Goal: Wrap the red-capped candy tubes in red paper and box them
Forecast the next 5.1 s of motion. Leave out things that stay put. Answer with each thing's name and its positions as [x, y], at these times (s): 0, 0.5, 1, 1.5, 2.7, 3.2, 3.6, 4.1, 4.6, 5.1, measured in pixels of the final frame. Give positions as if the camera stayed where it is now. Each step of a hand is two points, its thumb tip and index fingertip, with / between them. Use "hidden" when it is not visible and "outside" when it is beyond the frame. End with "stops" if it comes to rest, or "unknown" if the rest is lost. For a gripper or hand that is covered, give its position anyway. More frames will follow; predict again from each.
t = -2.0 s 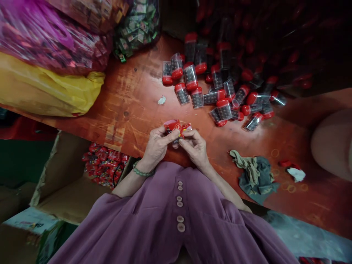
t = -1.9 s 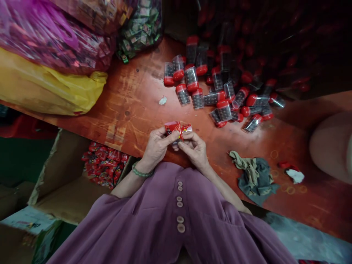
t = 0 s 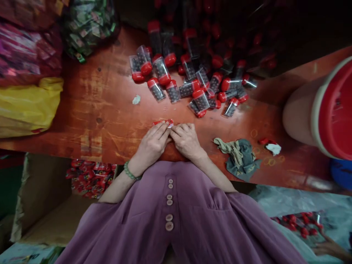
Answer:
red-capped candy tube: [201, 100] [203, 98] [202, 107] [209, 119] [190, 154] [185, 152] [179, 141] [168, 140] [170, 132] [165, 133]
red printed wrapper: hidden hidden hidden hidden [175, 150] [175, 150] [167, 137] [151, 133] [157, 126] [158, 129]
left hand: [169, 139]/[172, 129] [169, 132]/[170, 130] [167, 128]/[165, 132] [168, 124]/[166, 128] [173, 152]/[176, 151] [172, 153]/[179, 151] [170, 147]/[166, 128] [163, 135]/[164, 134] [169, 133]/[169, 131] [166, 133]/[167, 133]
right hand: [170, 135]/[166, 130] [201, 107]/[206, 96] [201, 112]/[205, 106] [208, 124]/[207, 108] [189, 150]/[177, 144] [180, 147]/[173, 143] [178, 142]/[172, 134] [169, 148]/[167, 134] [170, 137]/[171, 130] [164, 145]/[168, 131]

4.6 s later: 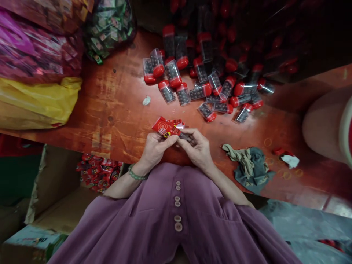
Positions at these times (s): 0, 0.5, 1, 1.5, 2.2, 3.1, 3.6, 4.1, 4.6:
red-capped candy tube: [178, 135] [173, 135] [117, 158] hidden hidden hidden hidden hidden hidden
red-capped candy tube: [207, 112] [207, 112] [207, 112] [207, 112] [204, 111] [211, 128] [205, 137] [196, 149] [192, 150]
red printed wrapper: [166, 128] [166, 131] [115, 157] hidden hidden hidden hidden hidden hidden
red printed wrapper: hidden hidden hidden hidden hidden hidden [185, 139] [183, 146] [182, 151]
left hand: [177, 136]/[177, 134] [174, 136]/[175, 136] [129, 162]/[126, 164] [158, 149]/[159, 136] [180, 132]/[178, 133] [177, 127]/[176, 131] [186, 140]/[186, 140] [188, 148]/[187, 148] [189, 151]/[189, 152]
right hand: [178, 140]/[178, 133] [170, 148]/[175, 133] [172, 147]/[171, 135] [179, 136]/[173, 133] [200, 116]/[202, 104] [207, 130]/[203, 121] [202, 142]/[202, 130] [193, 152]/[184, 145] [189, 155]/[183, 150]

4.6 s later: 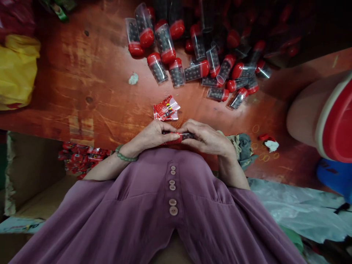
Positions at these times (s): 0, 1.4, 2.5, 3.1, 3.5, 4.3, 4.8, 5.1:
red-capped candy tube: [185, 136] [165, 125] [121, 148] hidden hidden hidden hidden hidden
red-capped candy tube: [218, 94] [218, 94] [218, 94] [218, 94] [218, 94] [210, 104] [205, 111] [199, 114]
red printed wrapper: [175, 137] [149, 116] [118, 146] hidden hidden hidden hidden hidden
left hand: [182, 138]/[182, 139] [160, 118]/[159, 119] [130, 152]/[128, 150] [159, 131]/[160, 117] [166, 117]/[170, 118] [167, 112]/[166, 118] [167, 113]/[166, 118] [169, 115]/[166, 117]
right hand: [181, 141]/[176, 136] [169, 131]/[165, 116] [157, 138]/[156, 128] [175, 115]/[171, 112] [185, 116]/[186, 114] [213, 99]/[205, 88] [206, 115]/[202, 107] [198, 121]/[197, 105]

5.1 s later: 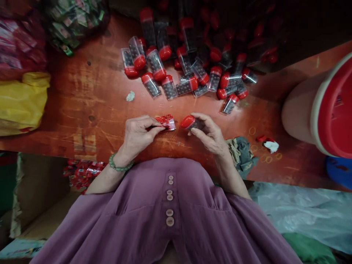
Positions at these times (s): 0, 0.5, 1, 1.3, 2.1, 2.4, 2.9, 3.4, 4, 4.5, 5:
red-capped candy tube: [192, 123] [180, 135] [179, 143] [175, 139] [164, 131] [164, 126] [162, 124] [162, 120] [172, 116] [153, 132] [78, 177]
red printed wrapper: [163, 126] [167, 134] [169, 145] [164, 141] [150, 122] [152, 113] [149, 112] [149, 111] [158, 107] [146, 128] [77, 176]
left hand: [164, 126]/[162, 128] [169, 134]/[168, 135] [174, 144]/[173, 146] [168, 137]/[170, 136] [159, 126]/[161, 129] [159, 121]/[162, 125] [158, 119]/[161, 124] [159, 115]/[162, 121] [169, 112]/[168, 119] [150, 130]/[153, 132] [90, 176]/[87, 181]
right hand: [192, 130]/[190, 115] [181, 139]/[171, 131] [175, 146]/[165, 141] [171, 143]/[164, 137] [168, 137]/[163, 123] [165, 135]/[165, 117] [163, 133]/[162, 114] unknown

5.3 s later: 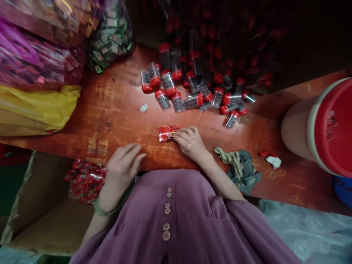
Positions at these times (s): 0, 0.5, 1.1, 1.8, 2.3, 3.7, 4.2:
red-capped candy tube: [193, 102] [193, 102] [193, 110] [193, 107] [193, 122] [183, 135] [199, 119]
red printed wrapper: hidden hidden hidden hidden [173, 131] [174, 136] [190, 109]
stack of red printed wrappers: [168, 133] [170, 130] [171, 131] [172, 131] [169, 125] stops
left hand: [141, 156]/[140, 147] [168, 137]/[172, 137] [169, 133]/[167, 137] [170, 132]/[170, 135] [168, 133]/[169, 134] [181, 133]/[178, 138] [178, 145]/[177, 119]
right hand: [176, 138]/[170, 138] [185, 119]/[178, 115] [198, 114]/[189, 110] [188, 108]/[193, 105] [194, 124]/[192, 112] [182, 137]/[173, 132] [200, 120]/[198, 112]

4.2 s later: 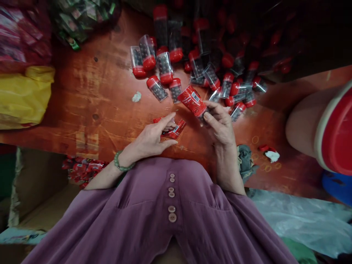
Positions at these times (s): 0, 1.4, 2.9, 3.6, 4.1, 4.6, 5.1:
red-capped candy tube: [201, 112] [181, 127] [184, 129] [163, 144] [121, 164] hidden hidden
red printed wrapper: [192, 100] [165, 112] [165, 112] [153, 137] [115, 161] hidden hidden
left hand: [176, 142]/[176, 112] [181, 116]/[178, 118] [181, 130]/[178, 124] [165, 146]/[167, 141] [138, 160]/[140, 155] unknown
right hand: [203, 115]/[201, 104] [180, 131]/[180, 125] [179, 132]/[178, 123] [165, 150]/[167, 143] [160, 162]/[161, 152] [230, 156]/[226, 147] [231, 154]/[232, 157]

